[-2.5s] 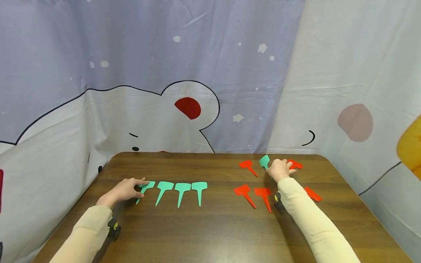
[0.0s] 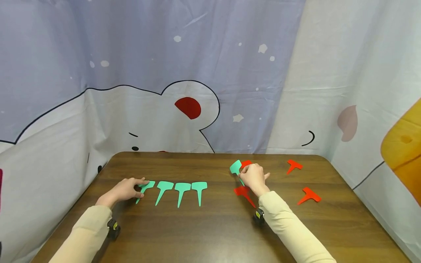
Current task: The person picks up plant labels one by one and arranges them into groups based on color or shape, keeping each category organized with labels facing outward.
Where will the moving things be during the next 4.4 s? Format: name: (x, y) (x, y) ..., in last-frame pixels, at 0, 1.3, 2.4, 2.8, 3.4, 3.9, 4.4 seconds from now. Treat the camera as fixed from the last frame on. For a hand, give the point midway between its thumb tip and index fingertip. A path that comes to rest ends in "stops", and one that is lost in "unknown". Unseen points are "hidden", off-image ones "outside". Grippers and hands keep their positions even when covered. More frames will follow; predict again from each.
mint green T-shaped plant label: (236, 168) (221, 178) (218, 184) (216, 185) (215, 186) stops
right hand: (241, 175) (226, 184) (224, 189) (223, 191) (221, 190) stops

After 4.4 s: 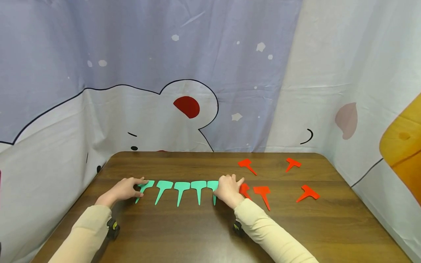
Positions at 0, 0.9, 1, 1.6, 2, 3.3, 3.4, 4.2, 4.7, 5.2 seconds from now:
right hand: (218, 190) (219, 181) (220, 179) (236, 173) (246, 168) stops

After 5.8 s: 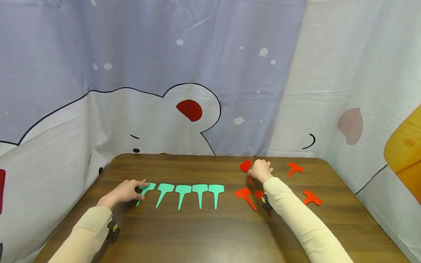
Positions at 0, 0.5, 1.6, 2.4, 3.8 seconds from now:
red T-shaped plant label: (246, 167) (247, 167) (237, 169) (227, 180) (194, 195)
right hand: (251, 171) (251, 172) (241, 177) (228, 189) (198, 204)

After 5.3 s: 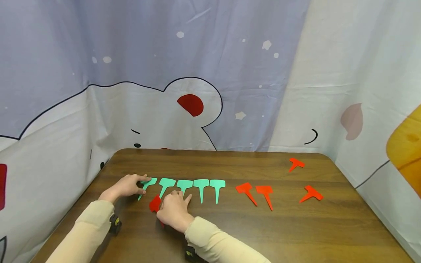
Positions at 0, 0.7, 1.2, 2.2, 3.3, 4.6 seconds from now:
red T-shaped plant label: (156, 204) (149, 207) (145, 209) (136, 212) stops
right hand: (165, 212) (155, 213) (152, 215) (143, 217) (143, 214) (193, 188)

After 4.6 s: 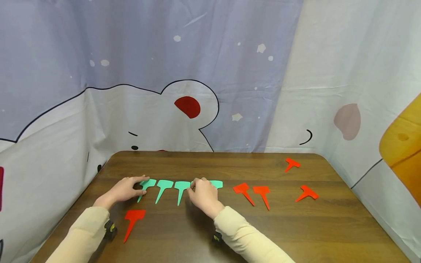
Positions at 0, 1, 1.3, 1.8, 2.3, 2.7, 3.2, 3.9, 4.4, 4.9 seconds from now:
left hand: (149, 183) (141, 196) (139, 202) (140, 208) (139, 213) stops
right hand: (190, 188) (224, 179) (233, 178) (242, 178) (245, 182) (246, 186) (245, 189) (247, 193) stops

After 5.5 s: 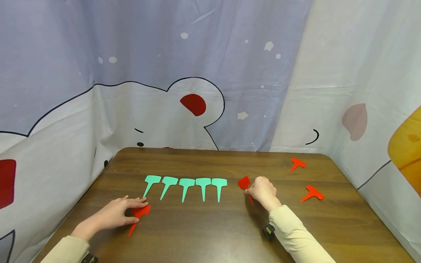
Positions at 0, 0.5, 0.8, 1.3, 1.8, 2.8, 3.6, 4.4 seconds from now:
red T-shaped plant label: (245, 183) (245, 184) (244, 183) (244, 183) (241, 183) (228, 187) (214, 194) (194, 198)
right hand: (247, 192) (248, 191) (248, 191) (246, 189) (242, 190) (231, 196) (218, 202) (197, 206)

